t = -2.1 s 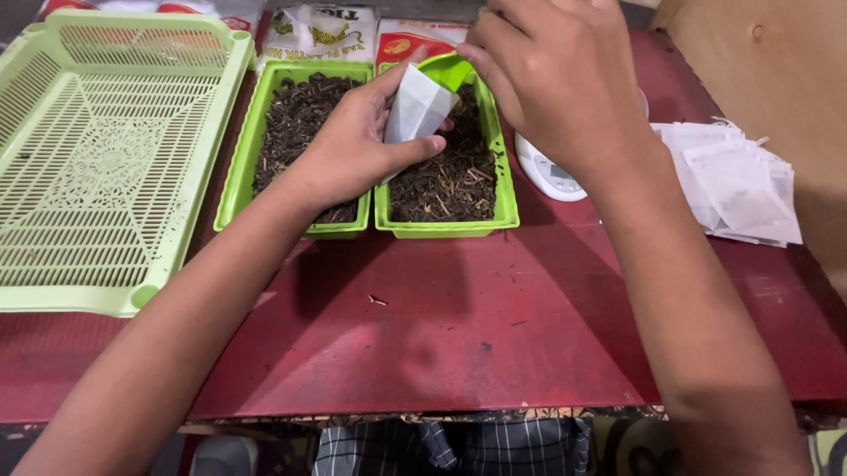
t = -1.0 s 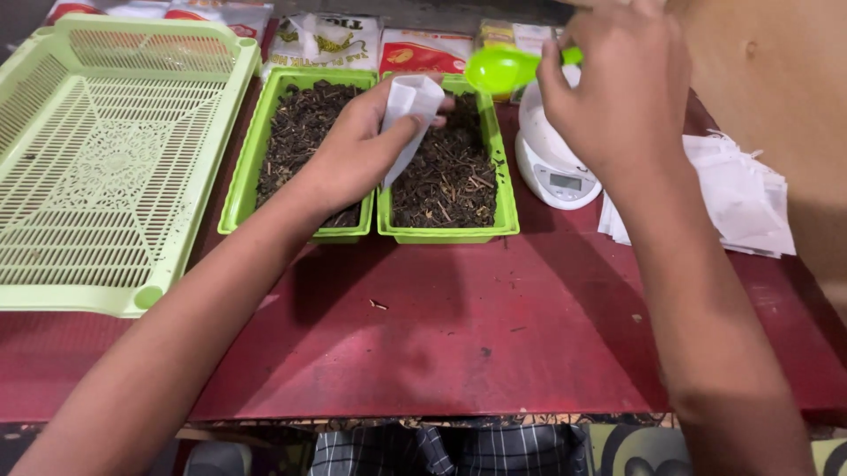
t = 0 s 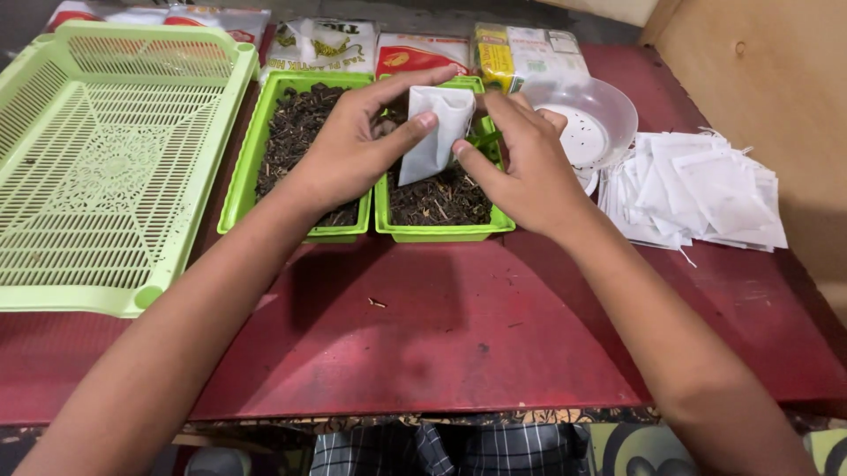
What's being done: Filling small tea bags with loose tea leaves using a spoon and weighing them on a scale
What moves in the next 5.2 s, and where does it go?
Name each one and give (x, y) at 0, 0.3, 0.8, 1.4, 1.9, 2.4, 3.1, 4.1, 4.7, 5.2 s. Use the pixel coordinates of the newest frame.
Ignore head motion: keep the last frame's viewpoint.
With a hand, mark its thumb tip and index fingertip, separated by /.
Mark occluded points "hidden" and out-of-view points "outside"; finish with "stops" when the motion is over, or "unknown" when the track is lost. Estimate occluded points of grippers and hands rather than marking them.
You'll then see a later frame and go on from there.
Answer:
filled white tea bag: (435, 132) (437, 133) (450, 124) (476, 98) (465, 114) (452, 129) (446, 107) (461, 103) (464, 118) (557, 89)
left hand: (435, 117)/(452, 70) (432, 116)/(449, 77) (408, 100)/(429, 71) (397, 123)/(431, 90) (395, 107)/(417, 75) (439, 126)/(447, 117) (443, 142)/(442, 105) (441, 152)/(445, 130) (448, 124)/(458, 93) (520, 90)/(508, 87)
right hand: (459, 147)/(463, 123) (457, 133)/(475, 137) (476, 115)/(485, 113) (505, 90)/(530, 109) (492, 108)/(485, 89) (476, 111)/(478, 107) (452, 152)/(451, 127) (453, 122)/(459, 127) (482, 117)/(479, 112) (575, 72)/(569, 53)

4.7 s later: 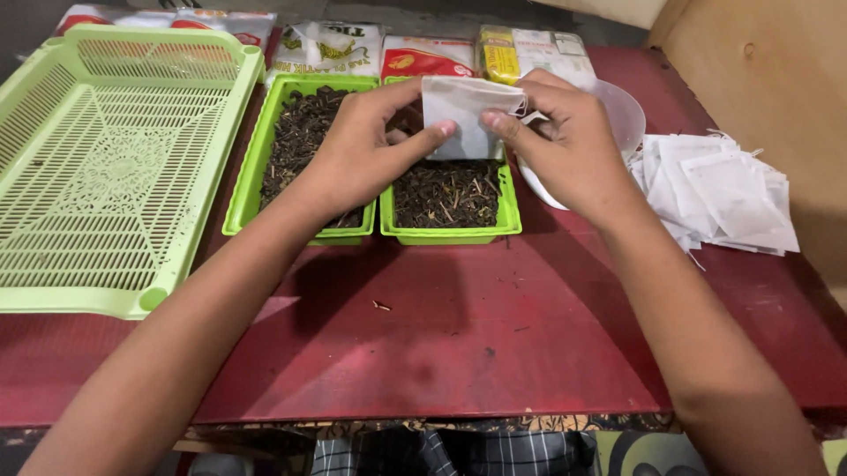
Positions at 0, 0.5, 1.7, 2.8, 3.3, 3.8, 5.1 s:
filled white tea bag: (467, 118) (563, 89) (598, 108) (593, 120) stops
left hand: (451, 124)/(461, 93) (524, 90)/(512, 87) (558, 92)/(560, 88) (576, 64)/(576, 51) (581, 67)/(568, 75) (608, 63)/(582, 78) (584, 73)/(585, 81)
right hand: (486, 117)/(483, 112) (580, 72)/(574, 52) (617, 108)/(630, 74) (670, 72)/(670, 62) (655, 82)/(664, 88) (661, 82)/(671, 98) (658, 85)/(670, 103)

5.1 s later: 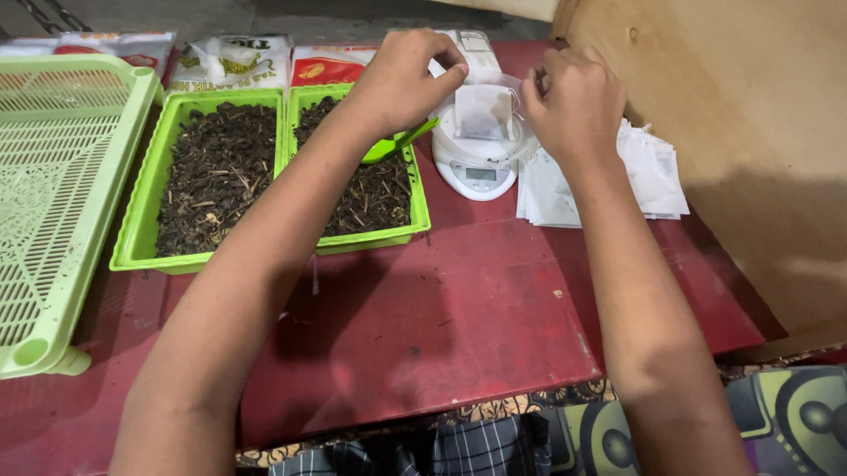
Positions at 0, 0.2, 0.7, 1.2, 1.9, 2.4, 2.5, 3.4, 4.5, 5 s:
left hand: (460, 69)/(466, 76) (460, 73)/(468, 78) (460, 76)/(468, 70) (439, 89)/(458, 84) (433, 82)/(439, 93) (433, 84)/(438, 94) (442, 89)/(447, 95) (479, 66)/(479, 114) (482, 71)/(479, 107) (463, 85)/(471, 72)
right hand: (537, 74)/(549, 90) (537, 75)/(550, 91) (535, 78)/(547, 92) (535, 72)/(550, 90) (543, 89)/(533, 83) (503, 77)/(543, 81) (552, 109)/(536, 77) (511, 88)/(505, 111) (505, 101)/(502, 87) (507, 85)/(519, 70)

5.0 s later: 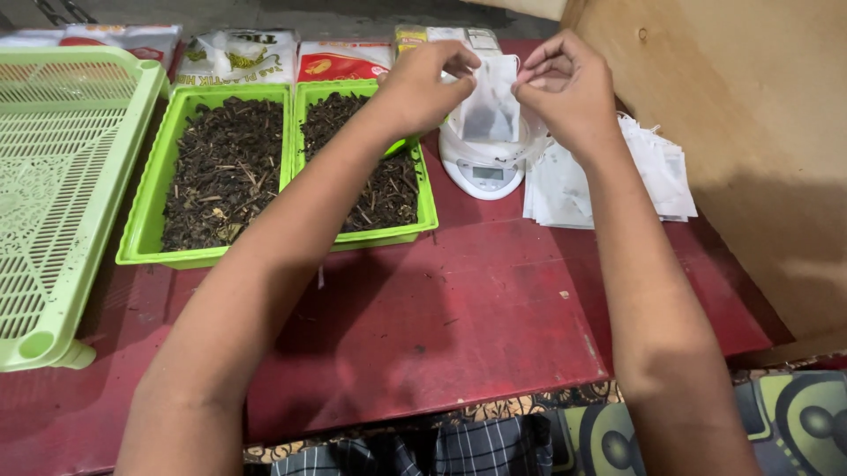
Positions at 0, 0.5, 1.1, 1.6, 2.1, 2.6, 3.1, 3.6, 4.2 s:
filled white tea bag: (491, 100) (492, 88) (476, 72) (454, 62) (373, 36) (152, 73) outside (45, 71) (72, 84)
left hand: (471, 82)/(479, 69) (459, 71)/(473, 58) (467, 39)/(468, 28) (431, 45)/(429, 35) (342, 25)/(326, 12) (122, 72)/(82, 74) outside outside/(0, 64) (35, 93)/outside
right hand: (516, 82)/(529, 67) (515, 72)/(529, 55) (502, 56)/(511, 57) (492, 44)/(494, 40) (397, 33)/(409, 21) (179, 59)/(193, 53) (37, 40)/(26, 32) (96, 38)/(73, 39) (115, 45)/(103, 46)

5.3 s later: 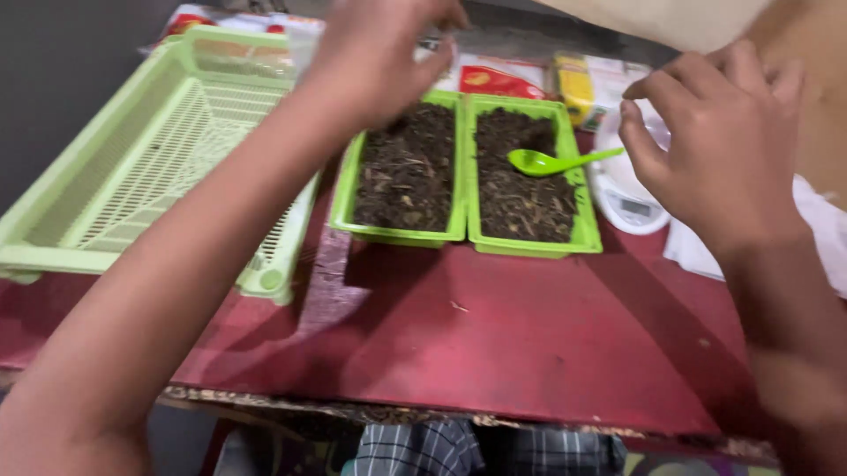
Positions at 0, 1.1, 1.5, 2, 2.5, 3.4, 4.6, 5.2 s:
empty white tea bag: (762, 212) (762, 212) (782, 202) (756, 127) (696, 113) (512, 146) (490, 145) (491, 158)
left hand: (475, 63)/(489, 49) (809, 265)/(842, 229) (831, 215)/(830, 210) (809, 139)/(795, 150) (750, 141)/(749, 127) (555, 134)/(547, 130) (528, 118)/(539, 128) (537, 128)/(542, 104)
right hand: (636, 101)/(646, 107) outside outside outside (831, 166)/outside (593, 124)/(602, 98) (581, 127)/(561, 123) (566, 160)/(556, 139)

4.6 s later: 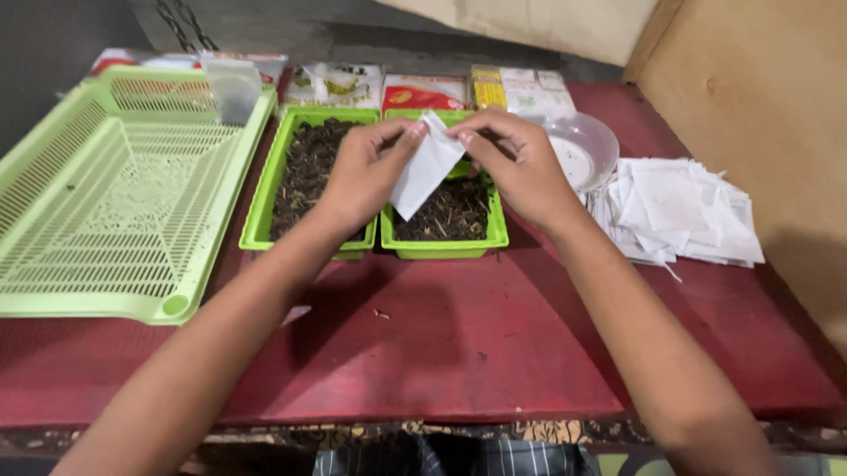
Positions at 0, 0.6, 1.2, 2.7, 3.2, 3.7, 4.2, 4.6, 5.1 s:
empty white tea bag: (425, 164) (427, 176) (437, 170) (433, 171) (430, 171) (432, 175) (438, 176) (440, 179) (445, 179)
left hand: (418, 132)/(434, 140) (422, 140)/(425, 117) (451, 200)/(453, 153) (458, 176)/(458, 139) (461, 183)/(458, 138) (457, 187)/(449, 134) (461, 202)/(452, 143) (467, 204)/(456, 149) (466, 214)/(460, 145)
right hand: (464, 135)/(446, 133) (459, 168)/(445, 149) (456, 165)/(455, 143) (458, 156)/(445, 152) (461, 155)/(448, 152) (463, 164)/(448, 151) (459, 177)/(445, 158) (457, 171)/(448, 157) (452, 178)/(454, 163)

